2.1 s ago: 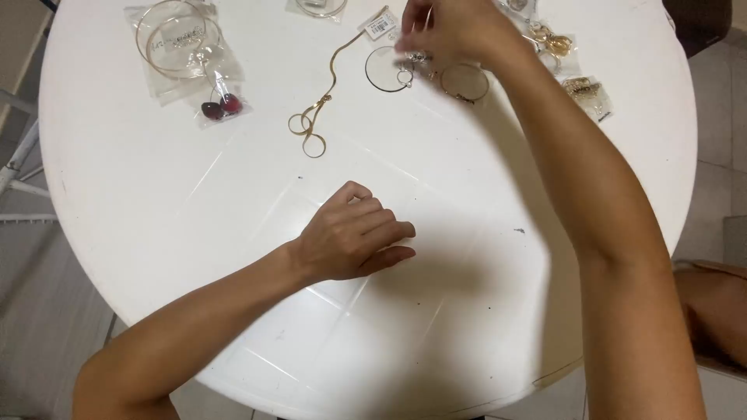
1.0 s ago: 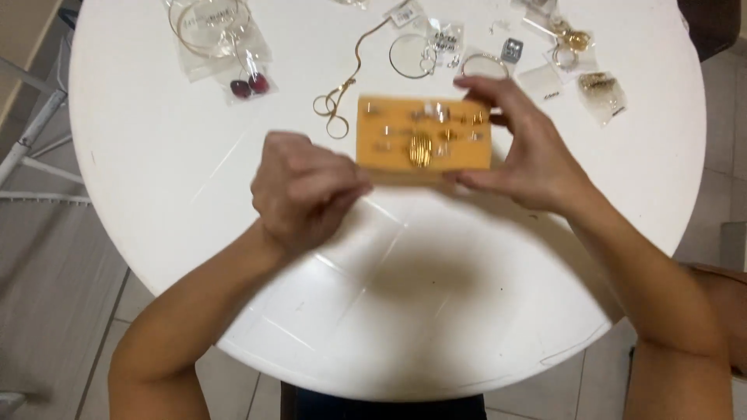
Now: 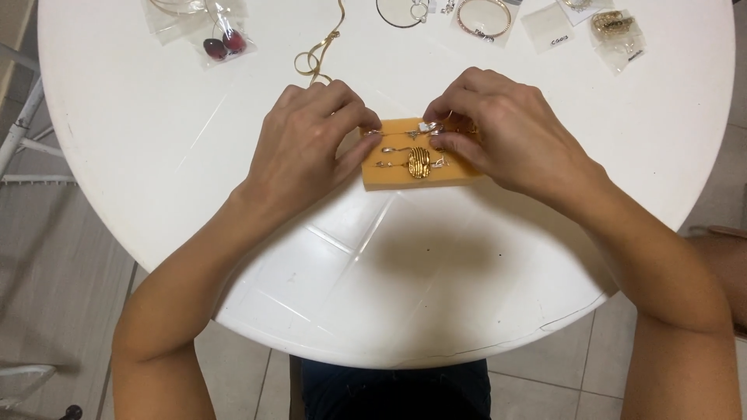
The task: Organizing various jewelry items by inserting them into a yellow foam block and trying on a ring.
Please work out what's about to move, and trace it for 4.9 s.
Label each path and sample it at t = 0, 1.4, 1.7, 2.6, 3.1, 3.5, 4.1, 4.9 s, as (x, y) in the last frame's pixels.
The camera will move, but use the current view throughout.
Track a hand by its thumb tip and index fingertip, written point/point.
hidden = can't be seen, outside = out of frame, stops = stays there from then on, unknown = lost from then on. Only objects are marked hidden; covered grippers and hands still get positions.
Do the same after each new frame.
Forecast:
thin silver ring with tag: (373, 132) (407, 167) (412, 170) (416, 155) (414, 167) hidden hidden (301, 115)
left hand: (377, 131)/(367, 127) (399, 164)/(401, 159) (399, 165)/(410, 159) (401, 155)/(403, 147) (395, 164)/(401, 155) (228, 97)/(251, 115) (376, 112)/(368, 100) (397, 140)/(393, 142)
right hand: (436, 139)/(432, 120) (426, 148)/(427, 148) (426, 158)/(424, 143) (420, 144)/(425, 142) (421, 155)/(428, 162) (459, 114)/(472, 79) (417, 135)/(422, 121) (418, 137)/(430, 139)

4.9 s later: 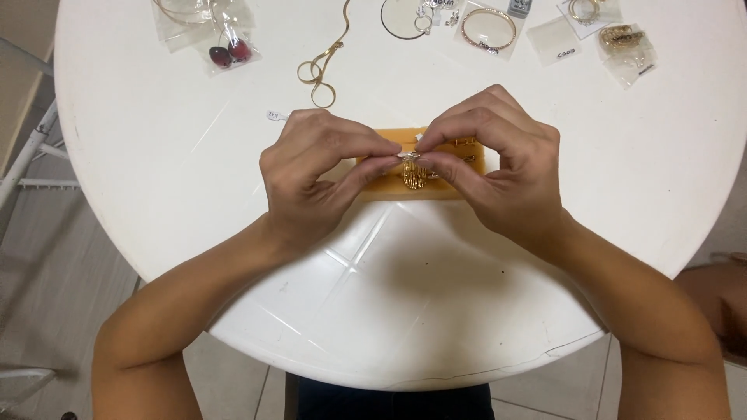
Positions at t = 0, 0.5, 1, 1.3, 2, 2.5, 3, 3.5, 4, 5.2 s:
silver ring with pointed ornament: (409, 155) (396, 157) (414, 148) (413, 145) (405, 150) (429, 153) (415, 154) (467, 96) (412, 135) hidden
left hand: (394, 149)/(389, 151) (391, 143)/(389, 143) (403, 149)/(394, 146) (396, 145)/(400, 129) (393, 142)/(399, 139) (395, 145)/(402, 129) (394, 140)/(394, 140) (403, 152)/(397, 138) (395, 136)/(396, 129) (394, 138)/(382, 125)
right hand: (416, 146)/(427, 148) (395, 167)/(410, 150) (413, 154)/(421, 143) (412, 160)/(420, 145) (420, 145)/(418, 140) (439, 138)/(432, 131) (439, 134)/(429, 127) (474, 88)/(487, 82) (423, 139)/(432, 123) (438, 138)/(440, 129)

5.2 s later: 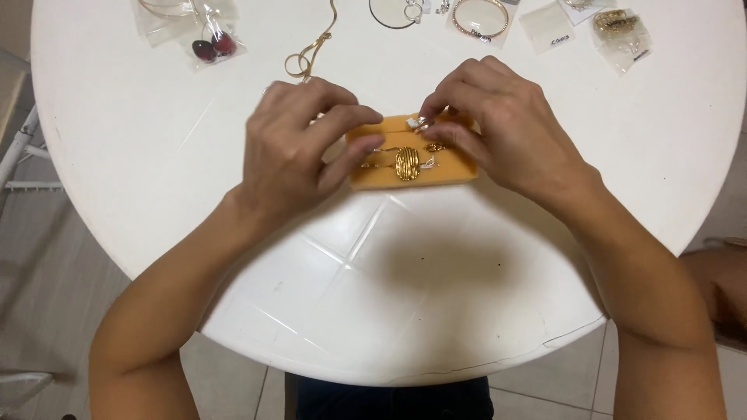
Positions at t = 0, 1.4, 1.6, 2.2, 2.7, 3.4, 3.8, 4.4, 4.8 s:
yellow foam block: (412, 150) (412, 150) (412, 150) (385, 164) (391, 164) stops
wide silver ring with tag: (420, 123) (277, 75) (275, 75) (266, 77) stops
large ribbed gold ring: (406, 163) (406, 163) (406, 163) (392, 163) (435, 103) (391, 155) (375, 177) (390, 166) (368, 161)
left hand: (380, 130)/(368, 117) (243, 75)/(269, 80) (302, 73)/(285, 70) (391, 178)/(372, 117) (379, 151)/(375, 112) (374, 149)/(359, 146) (361, 159)/(361, 165) (386, 164)/(385, 151) (381, 157)/(383, 146)
right hand: (426, 129)/(428, 120) (414, 128)/(411, 113) (401, 173)/(396, 125) (399, 183)/(395, 147) (441, 132)/(438, 84) (390, 177)/(412, 130) (399, 176)/(400, 172) (415, 151)/(405, 161) (387, 183)/(396, 163)

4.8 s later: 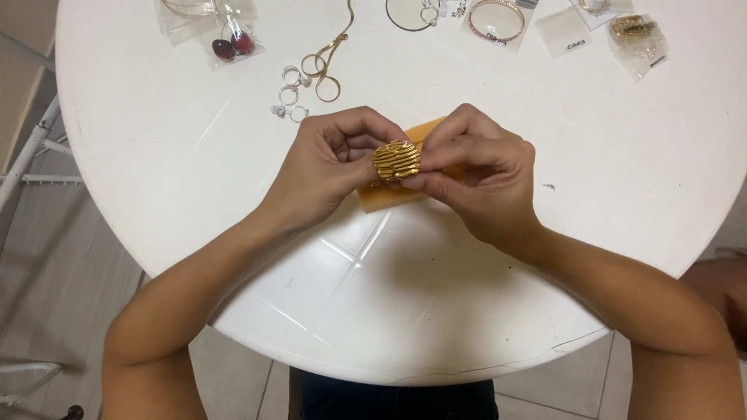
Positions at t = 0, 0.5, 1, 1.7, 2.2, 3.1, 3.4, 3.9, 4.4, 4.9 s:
yellow foam block: (418, 162) (418, 162) (418, 162) (410, 157) (422, 139) stops
large ribbed gold ring: (397, 161) (258, 86) (265, 88) stops
silver teardrop ring: (387, 145) (387, 145) (387, 145) (384, 160) (420, 120) (410, 137) (411, 139) (378, 109) (276, 57) (276, 60)
left hand: (402, 158)/(405, 147) (234, 81)/(251, 82) (226, 81)/(242, 81) (400, 200)/(389, 96) (403, 153)/(395, 107) (391, 145)/(390, 144) (397, 146)/(394, 150) (360, 107)/(354, 107) (269, 45)/(272, 46) (376, 135)/(353, 97)
right hand: (407, 183)/(417, 164) (440, 130)/(431, 125) (397, 150)/(397, 144) (397, 144)/(398, 150) (430, 118)/(430, 115) (422, 145)/(422, 139) (413, 159)/(413, 137) (425, 128)/(429, 109) (443, 114)/(451, 77) (396, 147)/(396, 137)

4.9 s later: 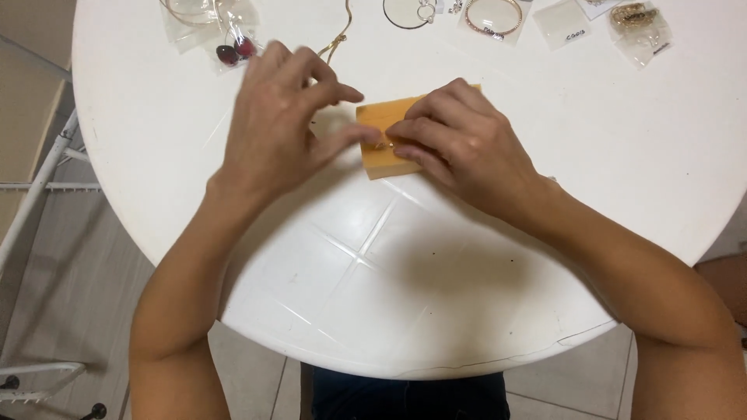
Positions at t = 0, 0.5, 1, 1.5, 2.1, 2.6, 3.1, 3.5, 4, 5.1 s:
yellow foam block: (418, 132) (416, 133) (424, 134) (424, 134) (424, 134) (424, 134) (424, 134) (424, 134) (424, 134) (424, 146)
small silver ring with stones: (384, 145) (388, 136) (402, 140) (403, 148) (404, 139) (399, 144) (327, 63) (287, 42) hidden (293, 54)
gold knot ring: hidden hidden hidden hidden hidden hidden hidden hidden (445, 123) (428, 123)
left hand: (375, 130)/(352, 93) (395, 169)/(376, 104) (407, 156)/(379, 122) (408, 158)/(393, 148) (403, 150)/(395, 128) (392, 140)/(387, 141) (328, 71)/(321, 73) (287, 40)/(282, 42) (325, 44)/(322, 41) (402, 139)/(398, 127)
right hand: (395, 141)/(395, 131) (402, 130)/(401, 130) (421, 132)/(419, 133) (418, 140)/(419, 141) (413, 139)/(418, 141) (406, 146)/(410, 143) (421, 124)/(426, 90) (436, 103)/(444, 74) (465, 105)/(462, 104) (440, 122)/(441, 117)

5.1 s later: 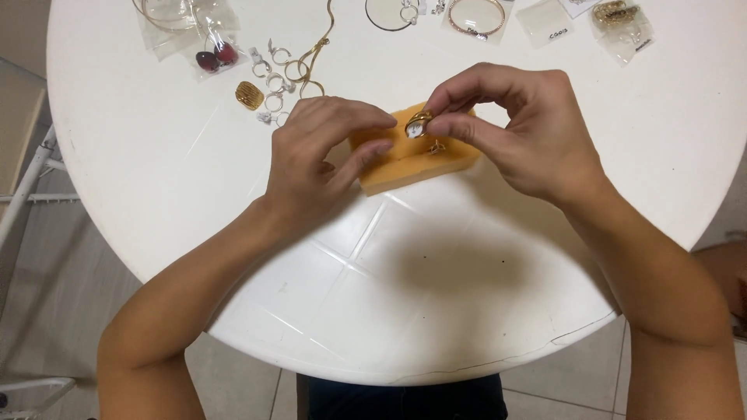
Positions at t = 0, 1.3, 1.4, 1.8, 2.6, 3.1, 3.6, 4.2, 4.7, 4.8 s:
yellow foam block: (414, 147) (416, 145) (416, 145) (416, 145) (416, 145) (416, 145) (416, 145) (431, 136) (415, 140) (417, 139)
gold knot ring: (418, 124) (404, 135) (400, 139) (397, 157) (391, 174) (258, 41) (268, 47) (282, 56) stops
left hand: (392, 140)/(388, 128) (400, 162)/(393, 141) (397, 156)/(392, 145) (390, 159)/(390, 158) (393, 166)/(400, 161) (252, 34)/(254, 29) (279, 30)/(269, 36) (423, 164)/(404, 151) (406, 153)/(399, 135) (402, 153)/(402, 138)
right hand: (429, 122)/(431, 117) (418, 133)/(422, 128) (412, 135)/(415, 131) (401, 150)/(414, 148) (402, 169)/(417, 164) (422, 125)/(432, 90) (453, 84)/(457, 82) (448, 148)/(445, 135) (455, 134)/(448, 138) (443, 144)/(436, 148)

